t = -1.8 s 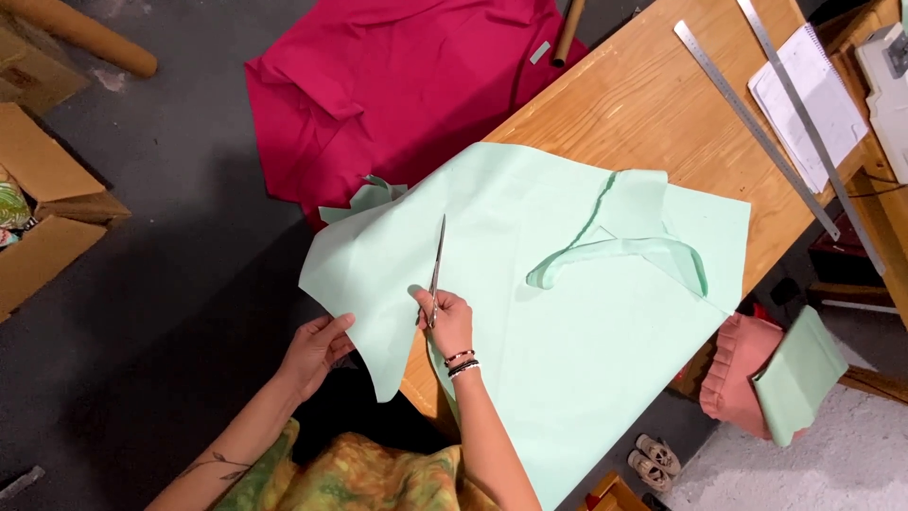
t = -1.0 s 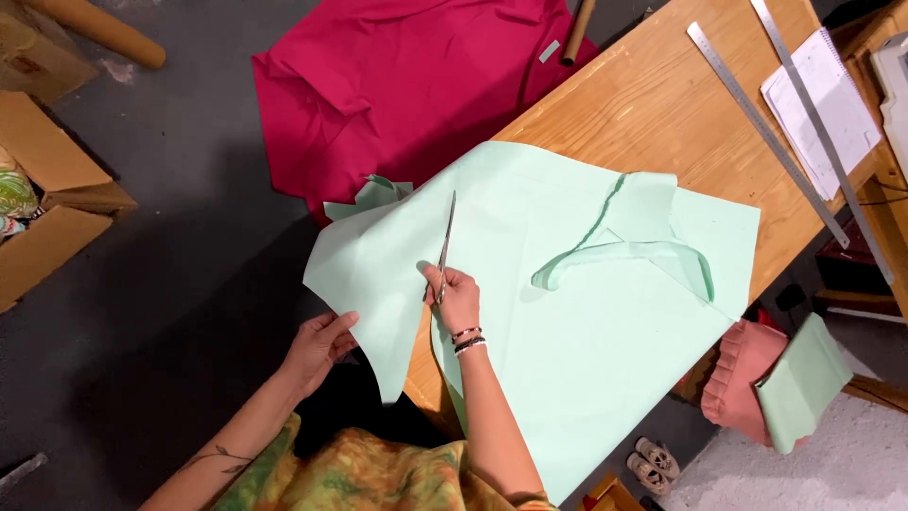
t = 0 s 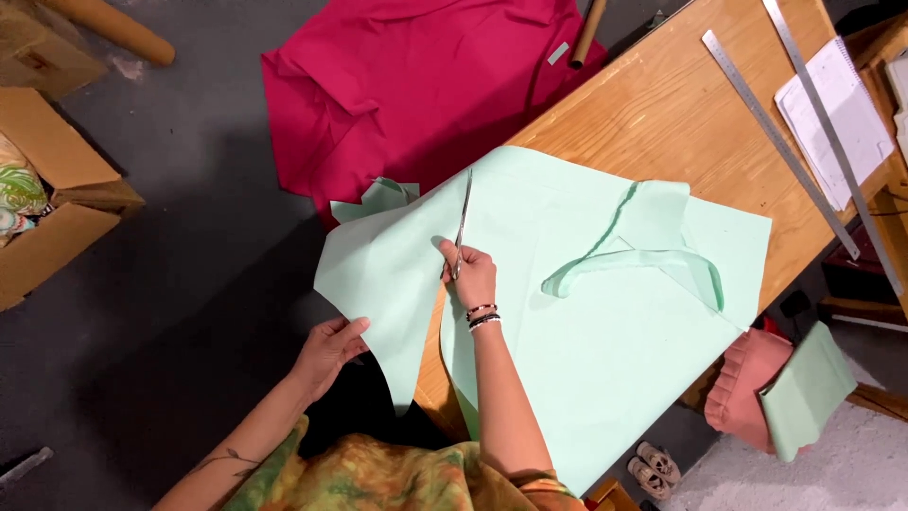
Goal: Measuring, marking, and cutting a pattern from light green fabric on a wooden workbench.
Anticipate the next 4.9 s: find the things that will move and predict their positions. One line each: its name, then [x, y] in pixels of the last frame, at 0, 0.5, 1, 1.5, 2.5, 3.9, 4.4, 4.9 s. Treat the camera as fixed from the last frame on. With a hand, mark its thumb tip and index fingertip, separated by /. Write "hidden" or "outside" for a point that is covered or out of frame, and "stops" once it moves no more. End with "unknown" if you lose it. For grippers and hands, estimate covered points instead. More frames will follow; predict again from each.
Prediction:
metal scissors: [461, 231] [459, 232] [459, 232] [473, 209] [470, 213] [542, 300] [550, 332] [550, 332]
light green fabric offcut: [390, 277] [389, 277] [386, 276] [380, 258] [368, 260] hidden hidden outside
large light green fabric sheet: [596, 326] [596, 326] [596, 326] [596, 326] [596, 326] [596, 326] [596, 326] [579, 372]
left hand: [367, 321]/[356, 336] [369, 320]/[356, 337] [369, 315]/[355, 335] [376, 329]/[363, 335] [375, 353]/[359, 361] unknown
right hand: [438, 240]/[445, 275] [435, 238]/[444, 273] [433, 238]/[444, 273] [462, 211]/[452, 254] [454, 214]/[478, 253] [526, 320]/[547, 315] [515, 196]/[533, 176] [536, 474]/[558, 399]

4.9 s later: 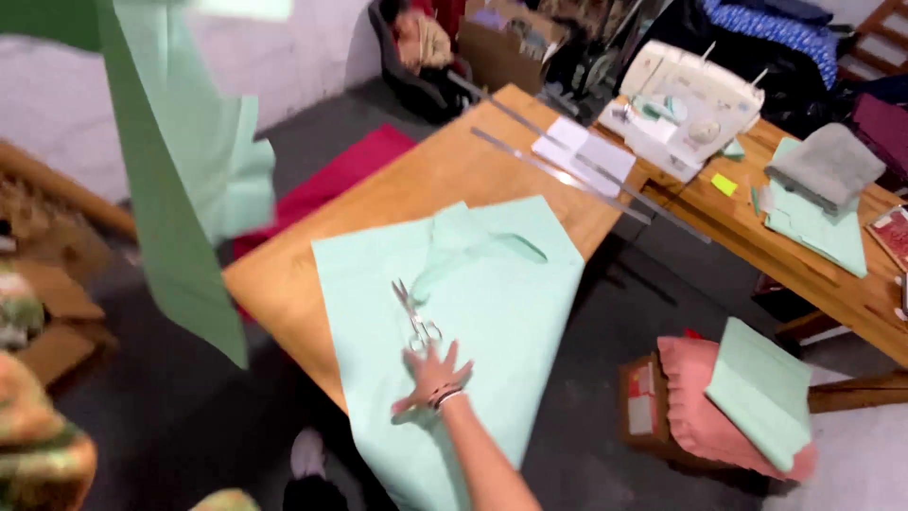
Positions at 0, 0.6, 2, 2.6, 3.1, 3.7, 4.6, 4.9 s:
light green fabric offcut: [177, 170] [247, 245] [466, 166] [481, 238] [508, 311] [523, 291] [531, 292] [498, 272]
large light green fabric sheet: [440, 341] [433, 322] [528, 315] stops
left hand: outside [244, 134]/[260, 111] unknown
right hand: [392, 405]/[404, 340] [399, 423]/[394, 366] [655, 12]/[663, 13] [545, 148]/[549, 144] [577, 157]/[578, 174] [547, 188]/[549, 192] [620, 192]/[609, 187] [575, 149]/[578, 141]

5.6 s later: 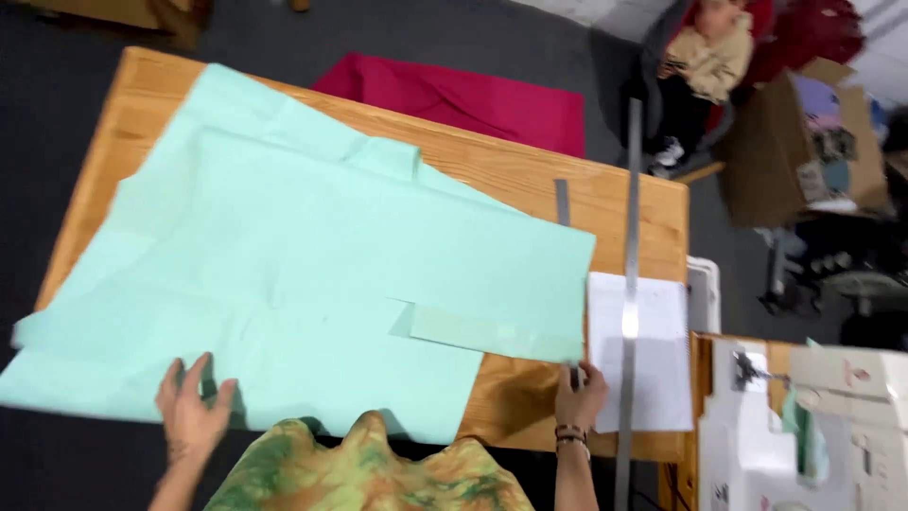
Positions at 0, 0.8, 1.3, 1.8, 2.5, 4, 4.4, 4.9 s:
light green fabric offcut: [333, 270] [336, 255] [327, 246] [352, 247] [355, 249] [400, 231] [475, 167] [618, 348]
left hand: [229, 383]/[208, 357] [182, 367]/[170, 369] [228, 349]/[216, 340] [98, 255]/[172, 207] [296, 284]/[279, 297] [263, 289]/[254, 275] [383, 86]/[370, 78] [394, 424]/[433, 395]
right hand: [566, 366]/[577, 365] [294, 319]/[312, 290] [321, 305]/[322, 279] [331, 353]/[327, 336] [348, 367]/[345, 359] [350, 154]/[347, 124] [629, 101]/[617, 52] [795, 456]/[778, 455]

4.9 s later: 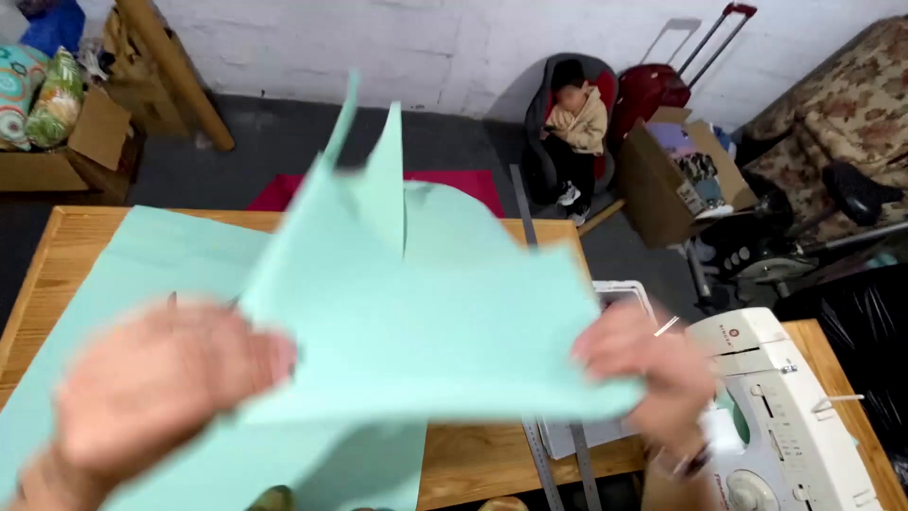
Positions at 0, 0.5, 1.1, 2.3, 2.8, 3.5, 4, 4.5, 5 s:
light green fabric offcut: [426, 312] [375, 350] [374, 347] [375, 343] [367, 349] [369, 369] [357, 378] [361, 392] [362, 394]
left hand: [242, 388]/[283, 371] outside/[305, 489] [309, 344]/[301, 339] [313, 295]/[311, 290] [308, 303]/[306, 304] [324, 326]/[324, 322] [295, 323]/[276, 329] [293, 385]/[293, 371] [282, 372]/[295, 387]
right hand: [592, 369]/[587, 375] [468, 456]/[452, 460] [440, 405]/[447, 391] [441, 298]/[440, 292] [443, 298]/[435, 303] [420, 320]/[443, 293] [409, 370]/[413, 345] [427, 388]/[430, 356] [433, 388]/[434, 368]

